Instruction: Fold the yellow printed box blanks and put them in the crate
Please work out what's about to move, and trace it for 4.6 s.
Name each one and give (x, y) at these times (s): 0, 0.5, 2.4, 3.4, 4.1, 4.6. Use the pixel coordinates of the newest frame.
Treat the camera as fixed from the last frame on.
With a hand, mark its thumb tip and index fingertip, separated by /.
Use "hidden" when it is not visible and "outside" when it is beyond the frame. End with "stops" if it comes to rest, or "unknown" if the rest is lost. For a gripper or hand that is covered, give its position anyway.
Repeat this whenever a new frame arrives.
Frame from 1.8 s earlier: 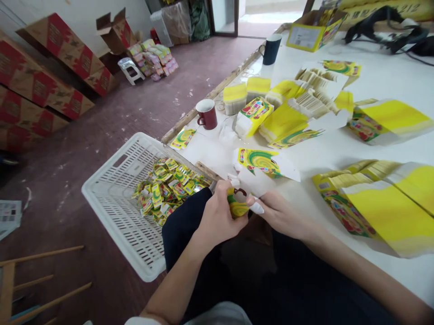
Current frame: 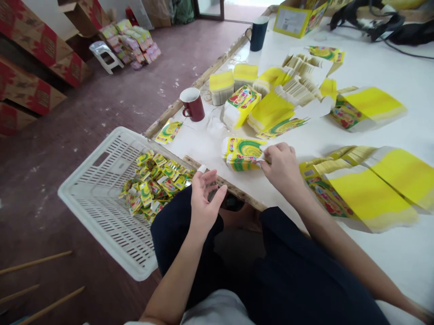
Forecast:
yellow printed box blank: (246, 148) (249, 147) hidden (232, 194) (227, 187) hidden
left hand: (224, 187)/(206, 171) (236, 191)/(225, 177) unknown
right hand: (257, 157)/(261, 156) (256, 156)/(265, 152) (245, 185)/(246, 154) (234, 191)/(222, 176) (240, 198)/(227, 191) (259, 157)/(262, 150)

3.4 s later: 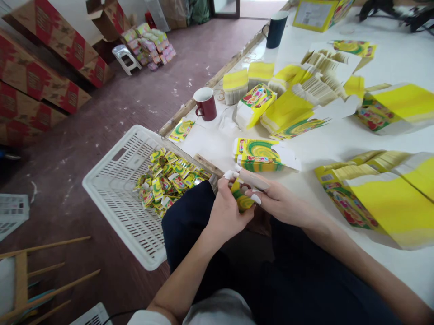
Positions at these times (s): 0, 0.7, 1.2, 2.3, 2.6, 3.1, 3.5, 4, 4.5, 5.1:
yellow printed box blank: (261, 152) (261, 152) (260, 150) (224, 194) (224, 191) (236, 184) (248, 188) (249, 197) (245, 195) (235, 190)
left hand: (252, 206)/(235, 177) (244, 200)/(234, 177) (183, 173)/(195, 174) (219, 192)/(240, 181) (209, 185)/(225, 184) (205, 213)/(197, 168) (256, 205)/(234, 176) (252, 208)/(241, 183) (249, 206)/(236, 183) (241, 198)/(227, 180)
right hand: (245, 191)/(232, 175) (250, 198)/(237, 191) (272, 158)/(275, 151) (246, 206)/(251, 203) (240, 215)/(247, 202) (260, 184)/(250, 187) (256, 181)/(249, 157) (247, 191)/(229, 189) (247, 202)/(229, 174) (250, 194)/(235, 170)

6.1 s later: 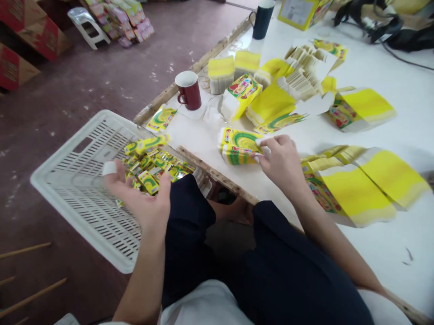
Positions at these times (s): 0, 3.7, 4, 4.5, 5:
yellow printed box blank: (242, 142) (188, 162) (200, 156) (223, 168) (212, 179)
right hand: (255, 153)/(258, 145) (211, 173)/(217, 168) (235, 154)/(227, 158) (232, 163)/(228, 135) (222, 184)/(206, 163)

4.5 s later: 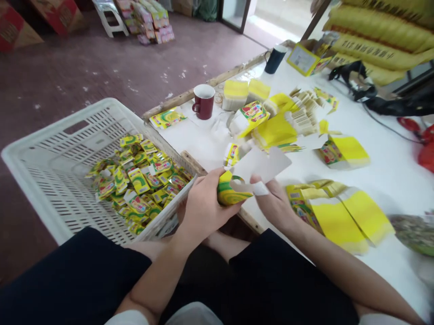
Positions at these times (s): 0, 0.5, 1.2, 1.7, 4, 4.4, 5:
yellow printed box blank: (239, 184) (227, 192) (229, 186) hidden hidden hidden hidden
yellow printed box blank: (233, 154) (233, 154) (233, 154) (244, 159) (202, 218) (204, 213) (204, 205)
left hand: (241, 198)/(228, 172) (232, 197)/(223, 170) (233, 201)/(217, 168) (180, 164)/(195, 163) unknown
right hand: (247, 180)/(243, 153) (229, 197)/(216, 175) (232, 200)/(231, 179) (252, 165)/(262, 164) (224, 215)/(227, 209) (226, 218)/(233, 211) (226, 214)/(221, 208)

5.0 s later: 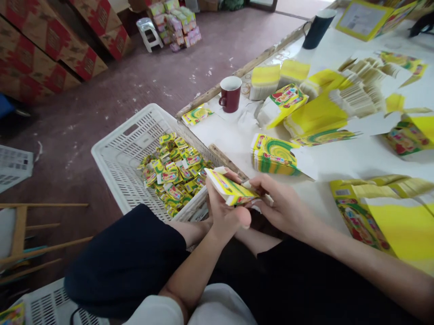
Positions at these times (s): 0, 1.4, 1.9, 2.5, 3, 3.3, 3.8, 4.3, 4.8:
yellow printed box blank: (231, 188) (262, 195) (244, 186) hidden hidden hidden hidden hidden hidden
yellow printed box blank: (278, 152) (278, 152) (278, 152) (277, 151) (249, 172) (229, 192) (231, 188) (240, 182) (251, 187)
left hand: (248, 202)/(236, 180) (265, 217)/(255, 181) (251, 202)/(241, 175) (196, 167)/(207, 168) (241, 180)/(246, 171) (231, 190)/(242, 176) (254, 212)/(236, 179) (236, 181)/(235, 180) (260, 204)/(243, 172)

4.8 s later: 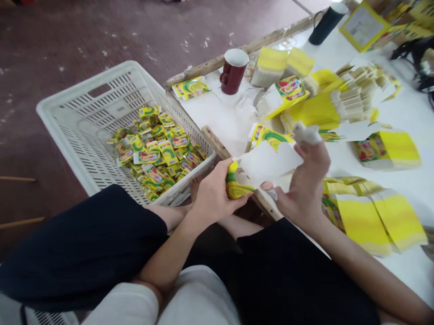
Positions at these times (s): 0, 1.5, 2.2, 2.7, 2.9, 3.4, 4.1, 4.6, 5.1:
yellow printed box blank: (246, 177) (198, 149) hidden hidden hidden hidden hidden hidden hidden
yellow printed box blank: (271, 138) (272, 142) (270, 144) (213, 182) (213, 177) (243, 170) (246, 180) (240, 177) (244, 173)
left hand: (253, 194)/(240, 160) (202, 150)/(203, 146) (245, 174)/(242, 163) (205, 180)/(228, 170) (211, 178)/(220, 165) (236, 187)/(211, 143) (248, 190)/(238, 165) (244, 189)/(236, 165) (253, 190)/(236, 159)
right hand: (259, 183)/(291, 138) (276, 159)/(283, 143) (278, 166)/(288, 159) (230, 210)/(238, 197) (228, 203)/(232, 188) (268, 175)/(260, 182) (249, 174)/(236, 165) (252, 186)/(237, 174) (247, 189)/(253, 155)

